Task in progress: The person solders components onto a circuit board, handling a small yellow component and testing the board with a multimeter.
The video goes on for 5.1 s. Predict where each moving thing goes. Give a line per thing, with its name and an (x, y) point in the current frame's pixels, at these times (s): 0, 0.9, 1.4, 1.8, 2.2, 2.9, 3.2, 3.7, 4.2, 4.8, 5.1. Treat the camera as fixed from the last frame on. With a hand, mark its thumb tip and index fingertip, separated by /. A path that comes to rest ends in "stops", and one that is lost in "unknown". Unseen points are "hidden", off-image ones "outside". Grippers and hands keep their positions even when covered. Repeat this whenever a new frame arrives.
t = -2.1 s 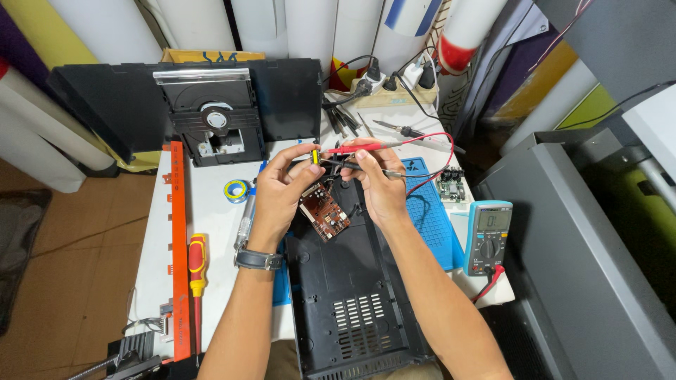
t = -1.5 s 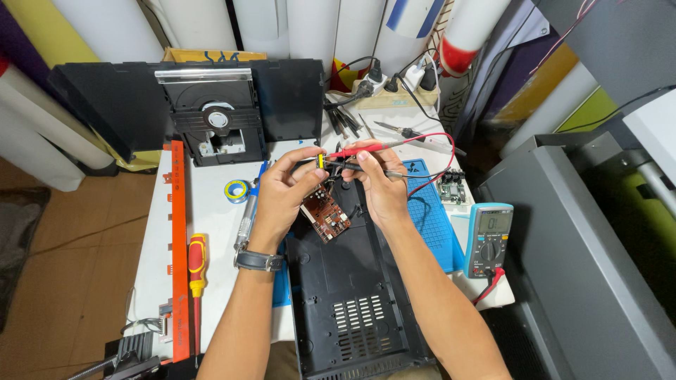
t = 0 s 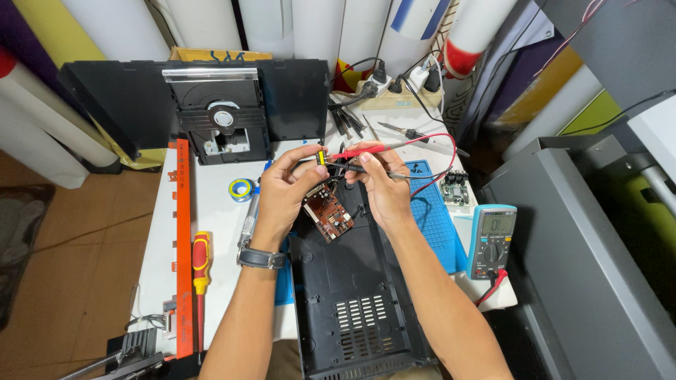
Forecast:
small yellow component: (321, 157) (317, 163) (319, 158) (321, 161) (324, 162) (320, 158) (306, 153) (291, 151) (301, 153) (307, 179) (306, 183)
red and black multimeter probes: (359, 158) (361, 159) (359, 158) (358, 160) (360, 160) (369, 156) (409, 180) (398, 189) hidden hidden hidden
left hand: (321, 170)/(319, 148) (322, 172)/(308, 158) (319, 169)/(310, 146) (325, 173)/(315, 152) (326, 176)/(323, 152) (321, 170)/(319, 149) (309, 162)/(305, 145) (301, 158)/(290, 141) (309, 161)/(304, 143) (312, 188)/(307, 175) (304, 190)/(304, 179)
right hand: (365, 155)/(359, 148) (369, 155)/(363, 146) (366, 155)/(362, 145) (363, 157)/(359, 148) (367, 155)/(363, 147) (375, 151)/(368, 142) (408, 153)/(394, 153) (386, 175)/(405, 165) (349, 177)/(345, 166) stops

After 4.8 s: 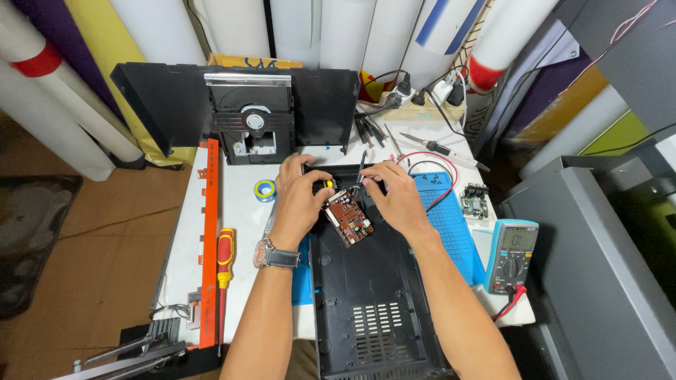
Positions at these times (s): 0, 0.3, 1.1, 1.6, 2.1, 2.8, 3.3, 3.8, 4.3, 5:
small blue component: hidden hidden hidden hidden hidden (352, 169) (354, 173) (358, 175) (379, 130) (403, 94)
left hand: (333, 193)/(329, 180) (325, 194)/(326, 183) (325, 154)/(330, 150) (322, 152)/(323, 154) (318, 149)/(319, 149) (347, 166)/(349, 160) (348, 178)/(349, 171) (352, 181)/(355, 172) (376, 134)/(383, 125) (397, 99)/(398, 97)
right hand: (366, 181)/(363, 172) (367, 181)/(365, 172) (371, 174)/(370, 168) (373, 176)/(371, 172) (372, 177)/(371, 172) (363, 182)/(364, 171) (359, 184)/(359, 174) (364, 182)/(361, 177) (382, 138)/(378, 134) (416, 100)/(405, 104)

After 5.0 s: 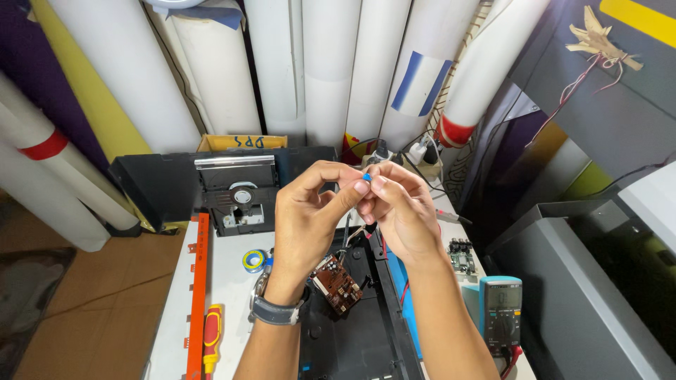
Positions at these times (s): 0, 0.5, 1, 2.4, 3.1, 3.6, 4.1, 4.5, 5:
brown and green circuit board: (337, 286) (337, 286) (337, 286) (340, 288) (325, 241) (333, 238) stops
small blue component: (367, 177) (371, 174) (368, 179) (354, 225) (359, 223) (353, 229) (344, 235) stops
left hand: (361, 184)/(362, 181) (357, 182)/(366, 178) (357, 181)/(366, 189) (332, 277)/(328, 257) (313, 224)/(316, 209) (315, 226)/(327, 218) stops
right hand: (380, 181)/(371, 184) (374, 180)/(374, 174) (369, 186)/(370, 174) (359, 232)/(356, 220) (364, 232)/(361, 222) (359, 232)/(357, 226) (350, 236)/(346, 231) (353, 238)/(348, 232) (351, 243)/(349, 236)

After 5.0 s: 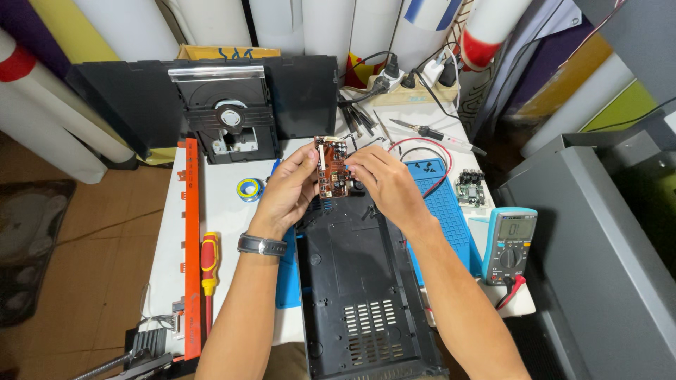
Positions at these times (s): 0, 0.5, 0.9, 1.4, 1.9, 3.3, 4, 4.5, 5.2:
brown and green circuit board: (333, 167) (333, 168) (332, 167) (337, 168) (331, 160) (326, 146) (323, 152) (324, 157) (327, 172)
soldering iron: (435, 135) (435, 135) (435, 135) (435, 135) (435, 135) (435, 135) (435, 135) (440, 133) (443, 107)
left hand: (311, 152)/(328, 143) (313, 153)/(329, 144) (310, 152)/(327, 142) (314, 151)/(333, 145) (336, 157)/(333, 137) (309, 146)/(319, 137) (302, 145)/(323, 141) (330, 164)/(327, 148) (311, 158)/(329, 161)
right hand: (352, 170)/(350, 162) (351, 172)/(349, 165) (352, 169)/(349, 162) (355, 168)/(354, 160) (348, 167)/(347, 153) (390, 149)/(377, 155) (440, 142)/(442, 124) (439, 144)/(440, 136) (434, 113)/(436, 96)

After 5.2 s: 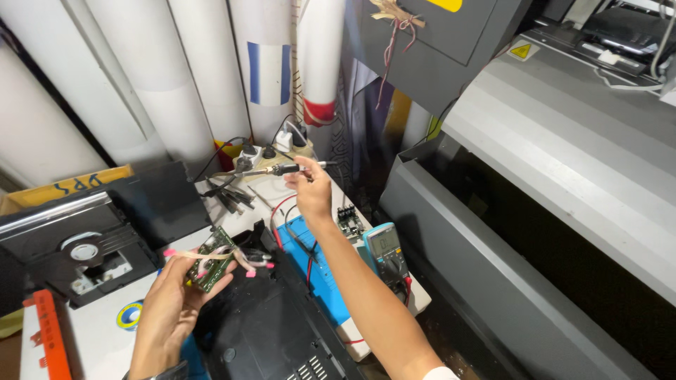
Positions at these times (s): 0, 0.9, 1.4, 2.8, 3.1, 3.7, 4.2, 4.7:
brown and green circuit board: (211, 260) (216, 247) (219, 254) (206, 239) (205, 239) (199, 240) stops
soldering iron: (293, 169) (238, 182) (218, 206) (251, 204) (243, 202) (246, 210) (239, 214) (235, 218)
left hand: (188, 254)/(209, 249) (194, 245)/(210, 241) (205, 246)/(213, 241) (161, 243)/(201, 225) (164, 240)/(205, 223) (163, 244)/(197, 227) stops
right hand: (296, 172)/(292, 158) (272, 175)/(266, 172) (249, 201)/(245, 192) (272, 197)/(274, 186) (276, 194)/(273, 184) (279, 193)/(275, 191) (271, 198)/(269, 195) (267, 202)/(264, 199)

